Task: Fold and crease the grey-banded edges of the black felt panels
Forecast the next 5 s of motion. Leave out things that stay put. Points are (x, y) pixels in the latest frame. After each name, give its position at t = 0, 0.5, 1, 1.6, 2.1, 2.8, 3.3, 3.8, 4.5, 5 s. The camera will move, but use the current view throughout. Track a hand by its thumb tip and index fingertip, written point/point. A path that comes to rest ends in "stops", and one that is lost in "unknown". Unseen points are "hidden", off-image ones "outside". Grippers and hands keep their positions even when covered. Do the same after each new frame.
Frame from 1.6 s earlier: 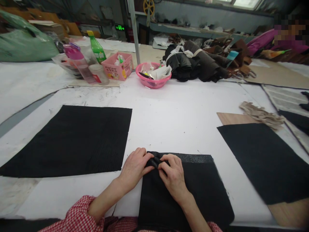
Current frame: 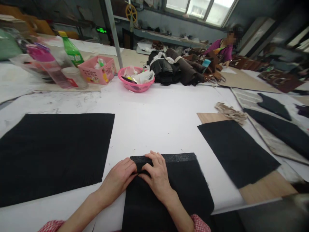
black felt panel with grey-banded edge: (167, 190) (165, 192) (165, 192) (167, 187) (168, 182) (168, 181) (163, 179) (166, 180) (169, 183) (169, 184)
left hand: (136, 172)/(135, 175) (134, 173)/(134, 176) (136, 171)/(135, 174) (134, 166)/(136, 165) (131, 166)/(134, 166) (131, 168)/(134, 166) unknown
right hand: (141, 173)/(143, 170) (179, 167)/(185, 166) (190, 161)/(191, 160) (144, 167)/(141, 165) (147, 164)/(140, 163) (146, 165)/(140, 163) stops

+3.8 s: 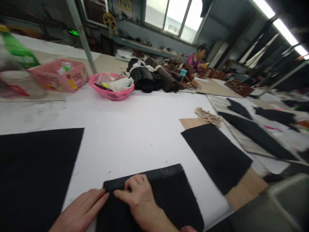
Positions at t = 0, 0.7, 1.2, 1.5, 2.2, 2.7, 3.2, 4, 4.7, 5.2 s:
black felt panel with grey-banded edge: (149, 207) (152, 213) (152, 214) (153, 215) (153, 219) stops
left hand: (97, 206)/(111, 196) (99, 204)/(108, 197) (92, 208)/(101, 201) (102, 211)/(112, 196) (105, 212)/(113, 197) (103, 212)/(115, 194) (105, 212)/(121, 193) (114, 206)/(128, 190) (123, 202)/(138, 187) (127, 200)/(144, 186)
right hand: (119, 195)/(113, 193) (122, 194)/(112, 192) (121, 195)/(112, 193) (120, 196)/(113, 192) (123, 194)/(117, 192) (131, 191)/(123, 190) (133, 191)/(126, 190) (141, 189)/(135, 188) (152, 185)/(146, 185) (159, 183)/(152, 183)

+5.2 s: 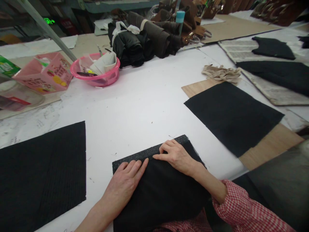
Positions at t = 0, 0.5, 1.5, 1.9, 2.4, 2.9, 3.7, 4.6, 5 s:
left hand: (134, 173)/(148, 160) (138, 172)/(150, 159) (141, 173)/(149, 164) (141, 173)/(149, 165) (139, 172)/(145, 163) (138, 171)/(146, 162) (139, 171)/(149, 160) (144, 167)/(155, 157) (145, 166)/(158, 156)
right hand: (161, 156)/(154, 157) (161, 155)/(155, 157) (160, 156)/(157, 155) (154, 156)/(156, 157) (155, 158)/(152, 158) (155, 158)/(151, 159) (160, 156)/(155, 157) (165, 153)/(161, 154) (169, 152)/(164, 153)

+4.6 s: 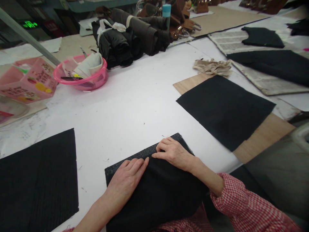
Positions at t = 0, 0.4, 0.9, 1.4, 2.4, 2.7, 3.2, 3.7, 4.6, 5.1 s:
black felt panel with grey-banded edge: (154, 186) (153, 187) (154, 186) (153, 185) (155, 182) (156, 182) (157, 180) (158, 179) (160, 175) (160, 174)
left hand: (137, 171)/(148, 160) (139, 169)/(151, 157) (143, 167)/(156, 156) (148, 165)/(159, 154) (155, 160)/(167, 150) (157, 159)/(170, 150) (163, 155)/(173, 149) (165, 154)/(178, 147) (169, 151)/(179, 144) (169, 150)/(180, 144)
right hand: (158, 155)/(153, 156) (161, 154)/(157, 155) (166, 151)/(162, 152) (169, 150)/(164, 150) (177, 146)/(173, 146) (179, 145)/(174, 145) (183, 143)/(178, 144) (186, 142)/(181, 142) (189, 141)/(184, 140) (190, 140)/(185, 140)

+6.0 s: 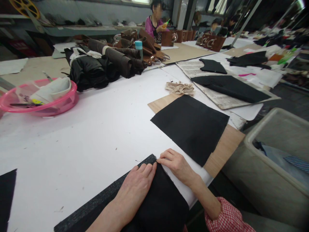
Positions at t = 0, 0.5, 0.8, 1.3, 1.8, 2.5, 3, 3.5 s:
black felt panel with grey-banded edge: (127, 214) (127, 214) (127, 215) (126, 219) (123, 220) (121, 225) (119, 228) (121, 230)
left hand: (145, 174)/(157, 164) (145, 174)/(155, 164) (146, 174)/(156, 163) (147, 175)/(157, 165) (130, 206)/(146, 189) (118, 223)/(137, 204) (117, 226)/(136, 206) (144, 195)/(144, 184)
right hand: (161, 163)/(157, 162) (162, 162)/(157, 161) (162, 161)/(157, 161) (163, 160)/(157, 160) (161, 162)/(158, 161) (156, 167)/(156, 168) (153, 175)/(151, 176) (150, 187)/(153, 184)

